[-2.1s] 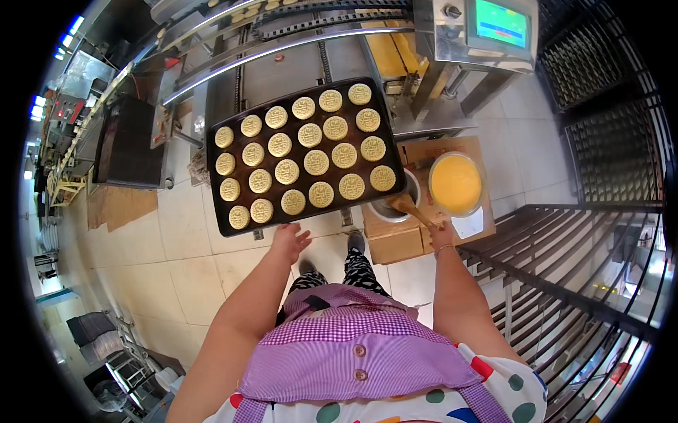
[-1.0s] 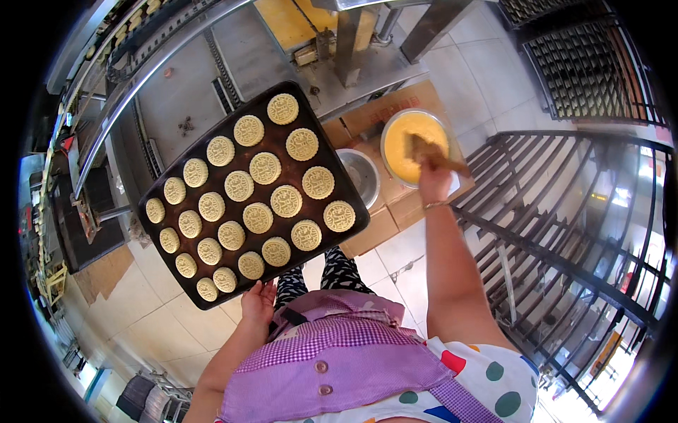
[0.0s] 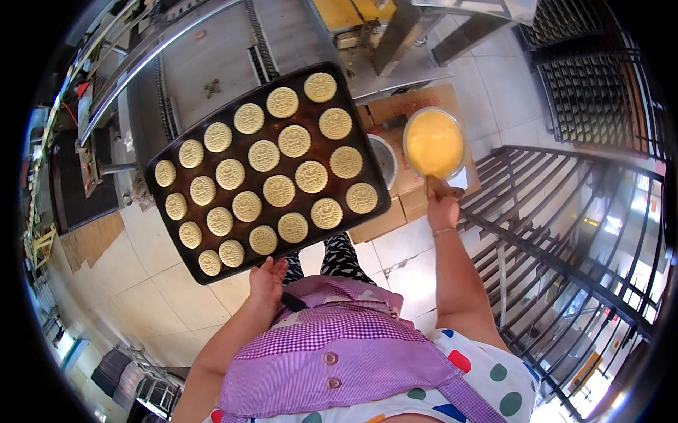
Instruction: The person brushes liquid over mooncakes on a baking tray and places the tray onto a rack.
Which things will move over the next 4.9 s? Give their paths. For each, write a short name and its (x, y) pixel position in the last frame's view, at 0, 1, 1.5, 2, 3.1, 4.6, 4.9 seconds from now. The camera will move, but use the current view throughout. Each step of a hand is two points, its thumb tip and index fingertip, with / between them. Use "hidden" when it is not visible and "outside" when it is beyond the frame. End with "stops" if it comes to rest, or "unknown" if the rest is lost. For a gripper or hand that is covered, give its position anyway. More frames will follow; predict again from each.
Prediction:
wooden pastry brush: (441, 187) (308, 90) (270, 105) (217, 178) (321, 134) (343, 197) (269, 191)
black baking tray of mooncakes: (267, 174) (231, 184) stops
left hand: (271, 257)/(268, 255) (221, 302)/(220, 301) (207, 309)/(207, 307) (202, 305)/(201, 303) (238, 295)/(234, 291) (240, 306)/(235, 300) (220, 314)/(216, 310)
right hand: (438, 197)/(443, 187) (283, 102)/(296, 96) (254, 111)/(269, 97) (203, 188)/(210, 168) (314, 141)/(319, 125) (327, 208)/(345, 176) (254, 203)/(260, 179)

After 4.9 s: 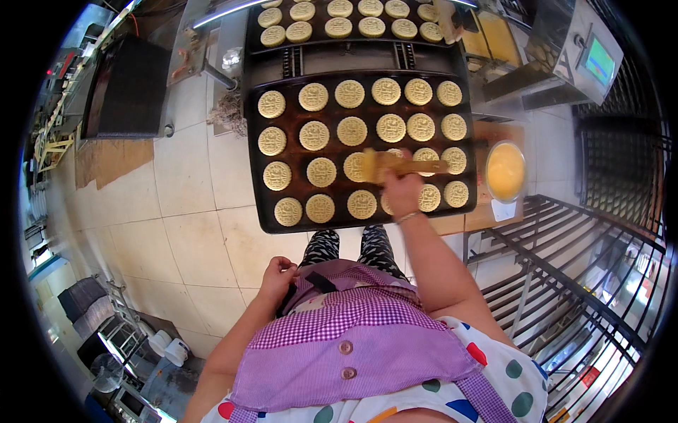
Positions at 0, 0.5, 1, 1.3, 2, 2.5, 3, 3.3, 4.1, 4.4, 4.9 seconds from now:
wooden pastry brush: (403, 166) (340, 169) (392, 183) (387, 205) (486, 196) (270, 194) (250, 75) (271, 215) (445, 98) (434, 202) (472, 94)
left hand: (295, 268)/(290, 264) (274, 266)/(271, 262) (267, 269)/(264, 264) (273, 268)/(268, 262) (273, 275)/(266, 266) (265, 280)/(258, 274) (260, 283)/(254, 278) (265, 283)/(258, 279) (289, 269)/(280, 261) (310, 265)/(300, 258) (312, 268)/(302, 258)
right hand: (392, 170)/(402, 152) (325, 175)/(335, 156) (374, 190)/(381, 182) (376, 210)/(384, 196) (474, 200)/(477, 199) (268, 208)/(263, 185) (248, 92)/(249, 81) (261, 211)/(262, 202) (432, 110)/(438, 109) (433, 203)/(427, 194) (461, 99)/(465, 94)

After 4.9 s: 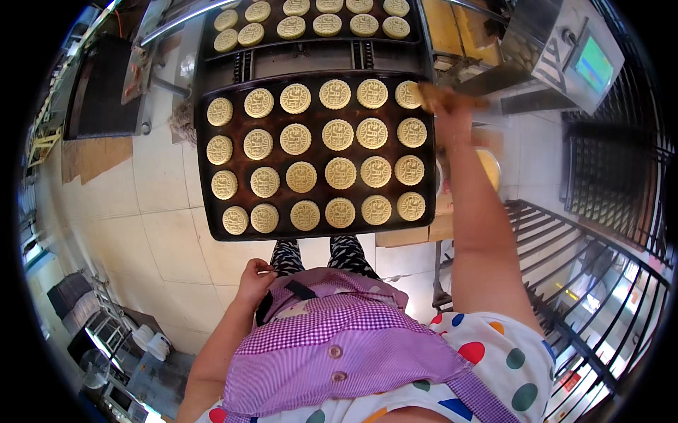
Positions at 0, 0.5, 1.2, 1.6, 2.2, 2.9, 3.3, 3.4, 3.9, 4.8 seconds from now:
wooden pastry brush: (450, 100) (337, 227) (358, 215) (477, 227) (365, 150) stops
black baking tray of mooncakes: (318, 155) (318, 155) (318, 155) (318, 155) (318, 149) (315, 219) (396, 364) outside hidden hidden
left hand: (275, 275)/(267, 265) (240, 270)/(234, 258) (226, 252)/(220, 244) (199, 230)/(196, 231) (198, 213)/(204, 215) (179, 218)/(198, 212) (155, 225)/(204, 209) (120, 277)/(190, 254) unknown
right hand: (436, 106)/(442, 100) (322, 229)/(324, 217) (350, 218)/(359, 207) (471, 214)/(470, 211) (440, 216)/(428, 214) (425, 286)/(407, 283) outside outside outside outside

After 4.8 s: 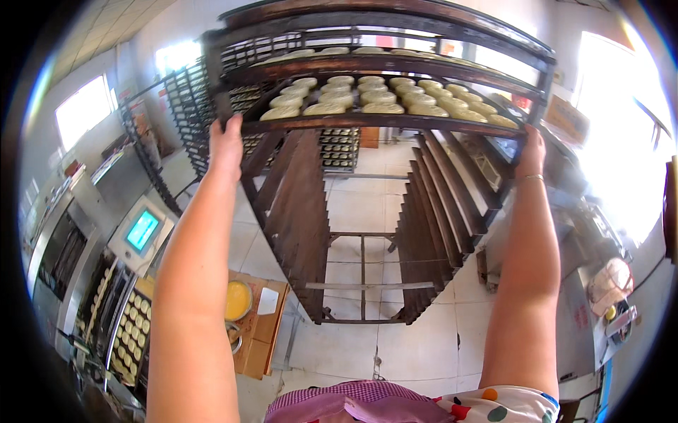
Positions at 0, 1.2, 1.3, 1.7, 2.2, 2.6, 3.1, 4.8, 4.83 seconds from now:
wooden pastry brush: (233, 336) (233, 336) (233, 336) (232, 332) (230, 333) (230, 277) (236, 289) (152, 361) (153, 358)
black baking tray of mooncakes: (127, 333) (127, 333) (127, 333) (127, 333) (127, 333) (127, 333) (185, 374) (193, 382) (193, 382)
left hand: (237, 114)/(232, 118) (217, 420)/(214, 417) (218, 417)/(216, 414) (218, 406)/(215, 403) (208, 396)/(206, 395) (191, 404)/(193, 405) (202, 416)/(204, 416) outside outside
right hand: (532, 126)/(526, 125) (267, 341)/(271, 328) (272, 336)/(279, 322) (255, 328)/(258, 325) (240, 339)/(235, 336) (240, 283)/(243, 278) (247, 292)/(250, 293) (158, 367)/(157, 361) (159, 361)/(160, 356)

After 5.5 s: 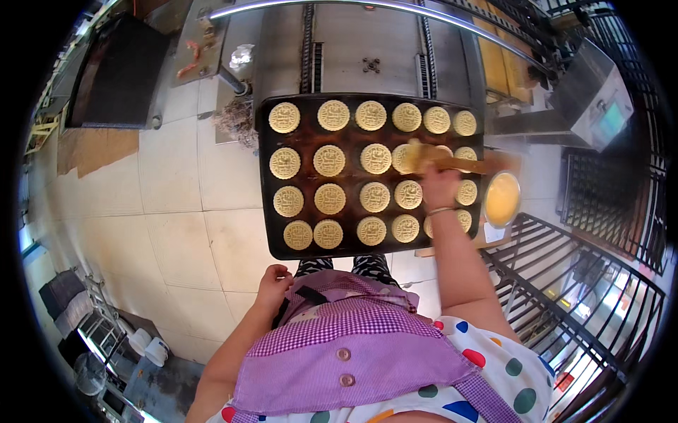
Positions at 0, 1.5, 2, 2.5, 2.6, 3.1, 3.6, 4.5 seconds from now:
wooden pastry brush: (450, 162) (508, 224) (505, 224) (479, 229) (441, 220) (452, 201) (463, 200) (407, 243)
left hand: (292, 279)/(286, 270) (363, 279)/(357, 269) (365, 278)/(359, 270) (328, 285)/(323, 275) (322, 286)/(316, 275) (286, 294)/(280, 285) (278, 295)/(271, 285) (284, 287)/(278, 277)
right hand: (428, 164)/(435, 159) (505, 225)/(506, 225) (499, 223)/(503, 220) (468, 231)/(479, 215) (426, 222)/(438, 202) (433, 203)/(443, 187) (451, 199)/(452, 196) (390, 248)/(401, 232)

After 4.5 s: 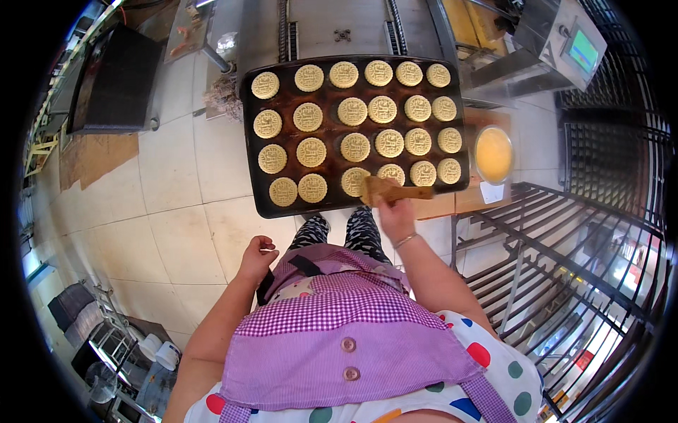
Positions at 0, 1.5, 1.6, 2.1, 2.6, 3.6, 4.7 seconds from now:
wooden pastry brush: (395, 192) (267, 141) (278, 201) (342, 180) (442, 146) (441, 194) (478, 182)
left hand: (277, 253)/(270, 243) (263, 273)/(256, 267) (264, 272)/(257, 265) (279, 258)/(271, 251) (313, 246)/(305, 237) (283, 246)/(277, 235) (264, 242)/(257, 233)
right hand: (377, 199)/(387, 182) (265, 146)/(273, 141) (271, 198)/(274, 191) (333, 188)/(324, 182) (437, 149)/(433, 140) (428, 195)/(431, 184) (468, 178)/(472, 174)

